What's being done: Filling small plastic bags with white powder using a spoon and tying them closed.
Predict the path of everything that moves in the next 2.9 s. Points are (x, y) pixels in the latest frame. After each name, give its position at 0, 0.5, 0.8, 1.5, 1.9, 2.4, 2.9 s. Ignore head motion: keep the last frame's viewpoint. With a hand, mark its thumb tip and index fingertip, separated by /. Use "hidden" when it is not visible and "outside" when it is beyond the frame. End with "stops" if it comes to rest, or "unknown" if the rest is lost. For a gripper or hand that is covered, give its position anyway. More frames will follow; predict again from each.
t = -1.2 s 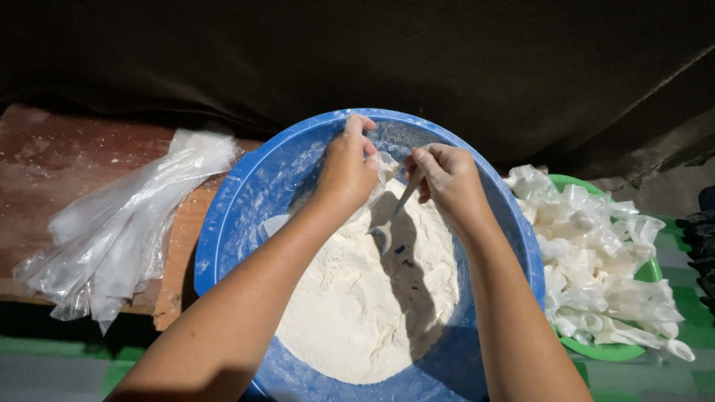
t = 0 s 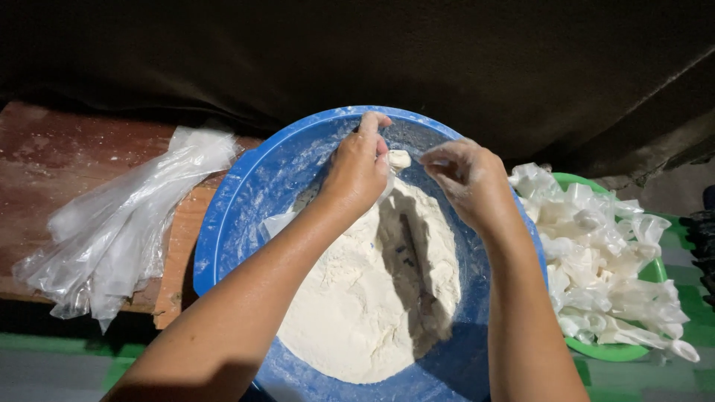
small clear plastic bag with white powder: (391, 170) (404, 159) (413, 149) (418, 143) (435, 155) (434, 171) (434, 169)
left hand: (382, 159)/(387, 127) (390, 143)/(397, 112) (397, 130)/(399, 111) (418, 160)/(419, 156) (436, 194)/(440, 178) (431, 217)/(432, 198) (430, 207)/(428, 202)
right hand: (428, 167)/(421, 156) (423, 144)/(421, 147) (446, 123)/(437, 128) (444, 136)/(456, 104) (479, 130)/(484, 131) (467, 146)/(471, 147) (475, 157)/(478, 153)

